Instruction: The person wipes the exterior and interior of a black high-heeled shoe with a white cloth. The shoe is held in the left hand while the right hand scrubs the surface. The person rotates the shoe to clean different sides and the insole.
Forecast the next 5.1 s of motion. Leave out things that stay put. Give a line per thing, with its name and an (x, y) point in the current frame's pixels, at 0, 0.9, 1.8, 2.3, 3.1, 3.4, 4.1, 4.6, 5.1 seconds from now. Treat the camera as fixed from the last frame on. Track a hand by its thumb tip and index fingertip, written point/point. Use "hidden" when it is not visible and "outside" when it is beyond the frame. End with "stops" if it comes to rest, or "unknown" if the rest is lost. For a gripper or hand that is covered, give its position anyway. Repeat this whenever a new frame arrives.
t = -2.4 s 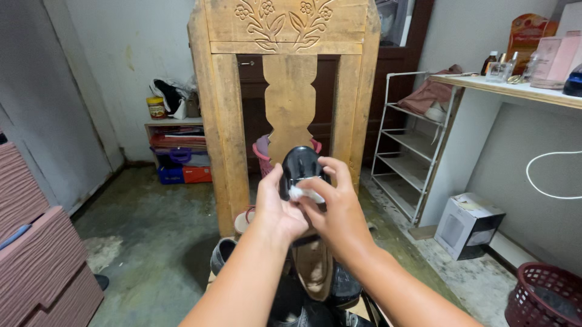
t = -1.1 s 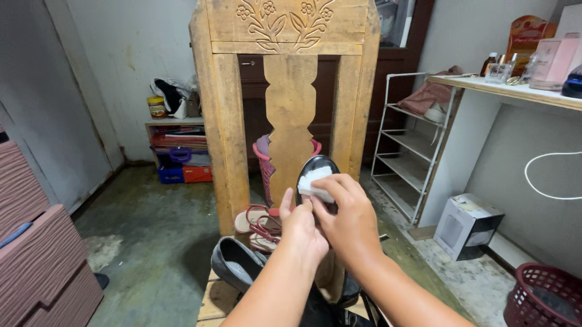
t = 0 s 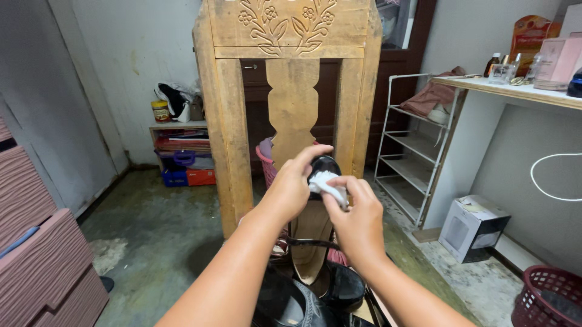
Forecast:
glossy black strapped shoe: (314, 218) (304, 226) (308, 225) (310, 224) (311, 227) (312, 226) (309, 226) (301, 224) (301, 224)
small white cloth: (327, 187) (309, 192) (320, 185) (333, 182) (328, 188) (332, 182) (338, 189) (328, 212) (328, 216)
left hand: (307, 176)/(325, 150) (304, 196)/(327, 156) (290, 212)/(325, 164) (292, 210)/(321, 163) (297, 213)/(331, 168) (296, 215)/(329, 167) (280, 217)/(317, 172) (276, 202)/(299, 170) (278, 203)/(301, 168)
right hand: (326, 194)/(332, 185) (302, 202)/(308, 190) (314, 190)/(323, 179) (326, 182)/(334, 174) (319, 191)/(330, 178) (327, 181)/(338, 171) (335, 190)/(340, 187) (325, 212)/(325, 205) (323, 212)/(324, 206)

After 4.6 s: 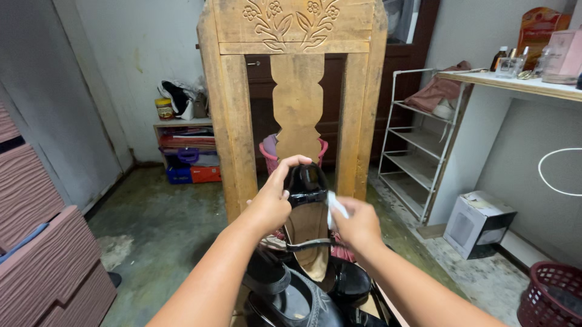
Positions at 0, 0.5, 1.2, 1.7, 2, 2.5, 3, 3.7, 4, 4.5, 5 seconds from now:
glossy black strapped shoe: (308, 221) (309, 221) (309, 221) (311, 222) (312, 223) (314, 224) (317, 224) (320, 223) (319, 225) (318, 225) (315, 223)
small white cloth: (336, 208) (335, 213) (331, 176) (320, 179) (321, 178) (320, 169) (322, 166) (338, 170) (322, 171) (326, 177) (323, 185)
left hand: (284, 199)/(307, 166) (286, 199)/(309, 164) (287, 199)/(312, 163) (288, 201)/(314, 161) (289, 209)/(319, 158) (302, 198)/(316, 156) (306, 196)/(321, 156) (305, 201)/(326, 163) (304, 200)/(325, 163) (302, 200)/(322, 161) (305, 195)/(325, 156)
right hand: (332, 208)/(332, 202) (330, 208)/(331, 202) (331, 180)/(331, 169) (316, 180)/(324, 170) (317, 181)/(326, 170) (323, 182)/(323, 167) (330, 182)/(324, 166) (340, 179)/(338, 163) (328, 188)/(323, 173) (325, 185)/(326, 166) (324, 192)/(329, 179)

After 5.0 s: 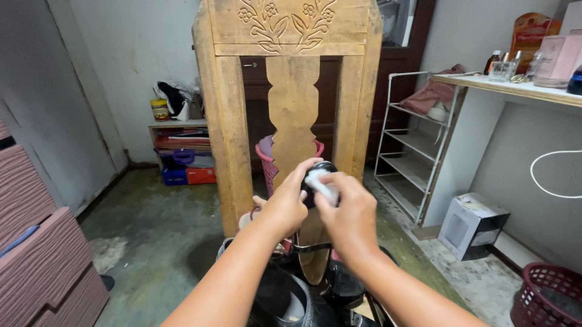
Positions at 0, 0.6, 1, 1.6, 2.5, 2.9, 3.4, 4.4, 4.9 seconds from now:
glossy black strapped shoe: (313, 223) (314, 224) (312, 222) (291, 209) (305, 213) (317, 228) (323, 234) stops
small white cloth: (321, 185) (320, 173) (322, 180) (346, 191) (332, 172) (328, 174) (334, 179) (327, 186) (309, 195)
left hand: (303, 196)/(323, 157) (300, 195)/(314, 156) (297, 197)/(315, 160) (261, 183)/(261, 149) (275, 181)/(278, 149) (305, 192)/(317, 161) (301, 188)/(315, 157) (336, 190)/(314, 161) (303, 208)/(298, 184)
right hand: (321, 193)/(327, 180) (320, 183)/(320, 162) (322, 189)/(324, 173) (344, 194)/(347, 185) (330, 176)/(332, 165) (327, 178)/(328, 165) (327, 184)/(332, 169) (322, 196)/(322, 167) (319, 202)/(320, 162)

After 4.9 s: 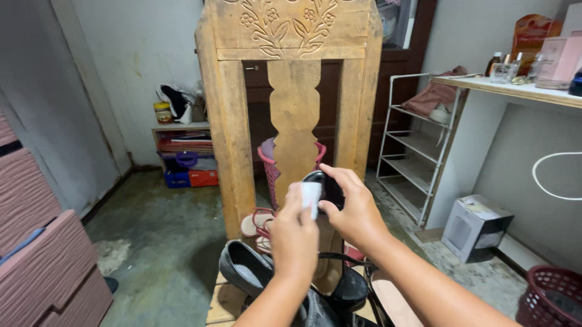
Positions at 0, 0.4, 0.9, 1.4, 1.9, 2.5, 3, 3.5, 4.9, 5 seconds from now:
glossy black strapped shoe: (326, 232) (321, 231) (322, 231) (330, 230) (348, 220) (350, 200) (338, 230) (331, 232) (324, 236) (326, 235)
small white cloth: (310, 197) (295, 207) (294, 210) (306, 210) (337, 206) (330, 198) (321, 212) (323, 186) (303, 204) (319, 187)
left hand: (305, 210)/(300, 186) (293, 207)/(290, 195) (291, 208)/(293, 194) (303, 211)/(306, 197) (332, 208)/(334, 194) (319, 206)/(330, 188) (316, 214)/(323, 205) (317, 189)/(319, 177) (301, 210)/(303, 195) (309, 193)/(317, 172)
right hand: (320, 204)/(322, 164) (321, 205)/(324, 168) (321, 205)/(325, 167) (323, 195)/(344, 170) (354, 179)/(387, 165) (376, 162)/(409, 156) (338, 193)/(374, 176) (342, 184)/(345, 168) (348, 212)/(332, 173) (349, 212)/(332, 172)

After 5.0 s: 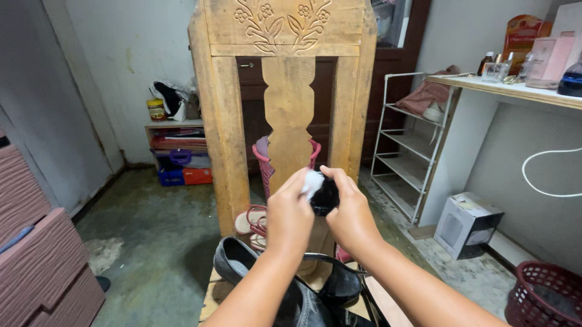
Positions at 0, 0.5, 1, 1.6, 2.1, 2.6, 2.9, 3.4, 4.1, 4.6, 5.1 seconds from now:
glossy black strapped shoe: (318, 232) (317, 230) (316, 227) (316, 231) (314, 229) (313, 228) (316, 227) (316, 228) (317, 230) (332, 227) (352, 213)
small white cloth: (312, 183) (303, 194) (308, 186) (313, 178) (300, 182) (292, 193) (315, 175) (305, 183) (296, 200) (316, 219) (326, 219)
left hand: (301, 190)/(309, 169) (298, 201)/(296, 179) (300, 194)/(305, 172) (307, 183)/(313, 168) (297, 186)/(300, 171) (292, 196)/(291, 177) (306, 182)/(312, 158) (301, 187)/(299, 174) (293, 202)/(297, 193) (313, 215)/(317, 207) (318, 227)/(324, 208)
right hand: (341, 209)/(325, 169) (340, 207)/(324, 169) (339, 202)/(325, 166) (341, 204)/(324, 168) (338, 199)/(323, 163) (327, 199)/(318, 160) (328, 198)/(322, 162) (334, 201)/(326, 159) (339, 205)/(333, 161) (320, 203)/(363, 175) (375, 190)/(419, 194)

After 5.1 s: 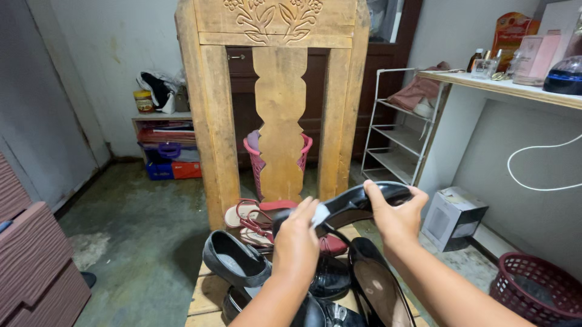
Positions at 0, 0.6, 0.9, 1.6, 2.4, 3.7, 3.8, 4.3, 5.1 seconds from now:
glossy black strapped shoe: (344, 208) (343, 205) (343, 203) (335, 212) (327, 214) (325, 206) (326, 205) (322, 204) (311, 192)
small white cloth: (318, 214) (316, 205) (292, 193) (326, 206) (351, 203) (262, 183) (275, 183) (253, 182) (268, 200)
left hand: (310, 222)/(316, 203) (306, 215)/(314, 189) (282, 203)/(289, 178) (312, 217)/(324, 195) (334, 219)/(343, 191) (254, 193)/(258, 170) (263, 195)/(269, 170) (248, 190)/(251, 175) (266, 203)/(271, 193)
right hand: (367, 185)/(410, 189) (380, 193)/(410, 208) (381, 196)/(407, 211) (363, 196)/(399, 203) (360, 195)/(399, 203) (364, 197)/(388, 217) (366, 197)/(387, 214) (366, 199)/(383, 216) (363, 198)/(361, 210)

